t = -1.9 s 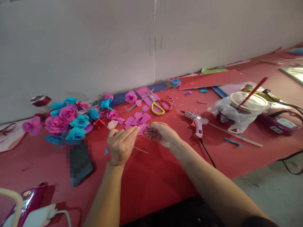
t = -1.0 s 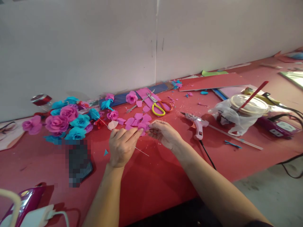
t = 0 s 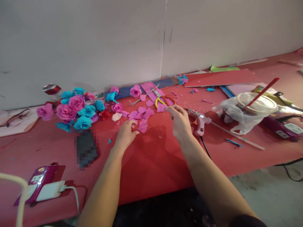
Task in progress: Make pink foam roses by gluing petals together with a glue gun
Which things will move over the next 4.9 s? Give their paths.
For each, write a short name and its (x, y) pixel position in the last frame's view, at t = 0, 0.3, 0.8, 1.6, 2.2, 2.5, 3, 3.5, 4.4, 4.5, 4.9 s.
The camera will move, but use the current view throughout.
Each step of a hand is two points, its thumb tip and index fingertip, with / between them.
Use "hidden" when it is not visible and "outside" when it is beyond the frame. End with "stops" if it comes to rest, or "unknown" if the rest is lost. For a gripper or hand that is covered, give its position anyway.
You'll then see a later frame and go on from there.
thin wire stem: (127, 129) (119, 119) (116, 124) (120, 124) (119, 124) (119, 124) (119, 123) (122, 122) hidden hidden hidden
pink foam petal: (161, 108) (155, 113) (148, 117) (146, 120) (144, 121) (143, 121) (144, 121) (146, 122) stops
left hand: (137, 132)/(137, 126) (130, 118)/(134, 111) (137, 122)/(141, 122) (137, 121)/(142, 117) (137, 120)/(141, 118) (135, 120)/(140, 119) (137, 120)/(140, 119) (139, 121)/(142, 119) (141, 123)/(144, 122) (141, 122)/(143, 121) (144, 121)/(142, 126)
right hand: (167, 109)/(170, 112) (161, 113)/(164, 115) (153, 117)/(157, 119) (151, 119)/(154, 120) (150, 120)/(153, 121) (149, 120)/(152, 121) (152, 116)/(151, 117) (149, 119)/(149, 121) (150, 120)/(148, 122) stops

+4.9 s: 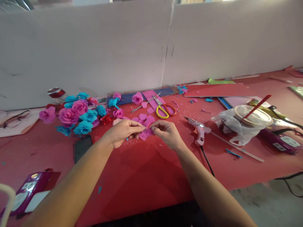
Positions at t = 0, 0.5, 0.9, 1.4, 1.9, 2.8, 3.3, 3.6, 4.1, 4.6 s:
left hand: (147, 129)/(145, 133) (147, 129)/(146, 131) (146, 129)/(146, 131) (145, 130)/(144, 135) (144, 130)/(144, 136) (145, 132)/(144, 137) (145, 132)/(146, 136) (145, 133)/(145, 135) (148, 135)/(145, 122) (146, 131)/(146, 133)

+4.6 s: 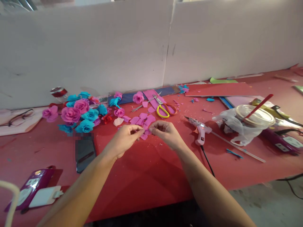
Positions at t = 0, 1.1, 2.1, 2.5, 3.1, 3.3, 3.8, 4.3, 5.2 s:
thin wire stem: hidden (147, 149) (147, 150) (154, 155) (154, 153) (152, 153) (151, 148) (151, 151) (149, 152)
pink foam petal: (146, 131) (146, 124) (137, 126) (136, 125) (137, 123) (136, 127) (137, 127) (136, 128) (133, 129)
left hand: (146, 130)/(146, 132) (145, 128)/(140, 121) (137, 128)/(132, 125) (137, 130)/(139, 126) (137, 127)/(137, 126) (137, 128)/(131, 125) (139, 129)/(131, 125) (139, 130)/(130, 126) (140, 132)/(133, 125)
right hand: (151, 128)/(151, 130) (145, 130)/(144, 133) (139, 138)/(141, 137) (142, 134)/(143, 138) (143, 133)/(144, 134) (142, 135)/(142, 136) (140, 136)/(141, 141) (139, 138)/(141, 142) (138, 140)/(139, 143)

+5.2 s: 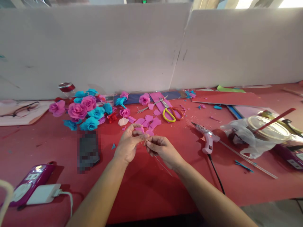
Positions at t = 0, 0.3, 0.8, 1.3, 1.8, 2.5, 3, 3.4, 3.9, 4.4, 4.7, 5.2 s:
thin wire stem: (157, 156) (157, 158) (157, 156) (156, 155) (156, 155) (163, 160) (166, 152) (161, 154) (163, 159) (163, 152) (164, 153) (160, 150)
pink foam petal: (141, 131) (141, 132) (141, 131) (142, 131) (143, 131) (150, 128) (159, 122) (151, 127) (155, 125) (165, 125) (159, 128) (166, 122)
pink foam petal: (150, 132) (150, 132) (150, 132) (150, 132) (150, 132) (150, 132) (150, 132) (148, 135) (146, 136) (150, 129) (149, 129) (143, 127)
left hand: (149, 135)/(141, 127) (150, 136)/(140, 128) (149, 136)/(142, 126) (151, 137)/(140, 127) (151, 136)/(141, 128) (135, 123)/(135, 124) (130, 121)/(128, 125) (130, 121)/(131, 126) (125, 121)/(124, 124) (146, 130)/(150, 132) (146, 130)/(148, 131) (140, 129)/(139, 128)
right hand: (146, 143)/(147, 147) (146, 141)/(146, 146) (147, 142)/(147, 146) (146, 141)/(147, 147) (147, 141)/(147, 145) (152, 137)/(153, 141) (156, 133)/(158, 133) (146, 144)/(150, 134) (151, 136)/(155, 138) (156, 134)/(155, 135) (153, 137)/(151, 137) (161, 132)/(160, 130)

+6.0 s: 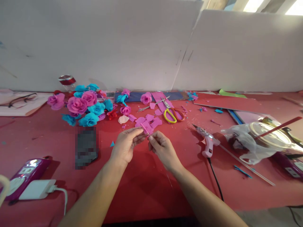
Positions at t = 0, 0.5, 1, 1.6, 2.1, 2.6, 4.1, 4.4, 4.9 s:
thin wire stem: (159, 156) (160, 157) (162, 158) (161, 156) (158, 152) (157, 152) (154, 156) stops
left hand: (143, 129)/(144, 129) (142, 129)/(143, 128) (148, 132)/(145, 128) (150, 132)/(148, 131) (152, 132)/(151, 132) (151, 132)/(150, 130) (149, 133)/(139, 128) stops
right hand: (149, 136)/(152, 142) (150, 136)/(151, 142) (152, 136)/(153, 142) (150, 137)/(151, 143) (150, 137)/(151, 142) (149, 138)/(151, 143) (146, 141)/(146, 144) (145, 141)/(145, 144) (144, 142)/(144, 146)

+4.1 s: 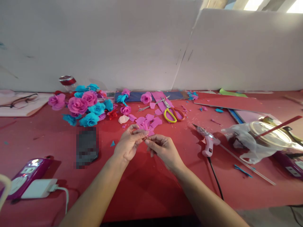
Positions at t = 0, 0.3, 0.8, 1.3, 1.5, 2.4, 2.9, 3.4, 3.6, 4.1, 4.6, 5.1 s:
thin wire stem: (154, 155) (154, 156) (153, 155) (154, 159) (154, 158) (156, 145) (167, 139) (157, 145) (157, 145) (163, 149) (164, 153) (167, 147)
pink foam petal: (144, 129) (142, 129) (142, 130) (145, 128) (143, 129) (156, 124) (170, 125) (155, 122) (164, 119) (165, 123) (167, 121) (176, 121)
left hand: (149, 132)/(139, 127) (150, 133)/(138, 129) (150, 133)/(137, 129) (147, 129)/(144, 126) (149, 135)/(140, 127) (141, 126)/(140, 133) (140, 127)/(138, 135) (150, 131)/(149, 130) (151, 133)/(148, 128) (153, 135)/(149, 129) (139, 122)/(149, 127) (139, 124)/(154, 125)
right hand: (146, 140)/(146, 143) (146, 141)/(145, 143) (145, 142)/(144, 145) (147, 139)/(147, 145) (145, 141)/(146, 149) (155, 137)/(154, 141) (170, 137)/(169, 144) (156, 132)/(155, 134) (160, 129)/(159, 133) (155, 135)/(155, 136) (163, 129)/(165, 138) (157, 133)/(159, 132)

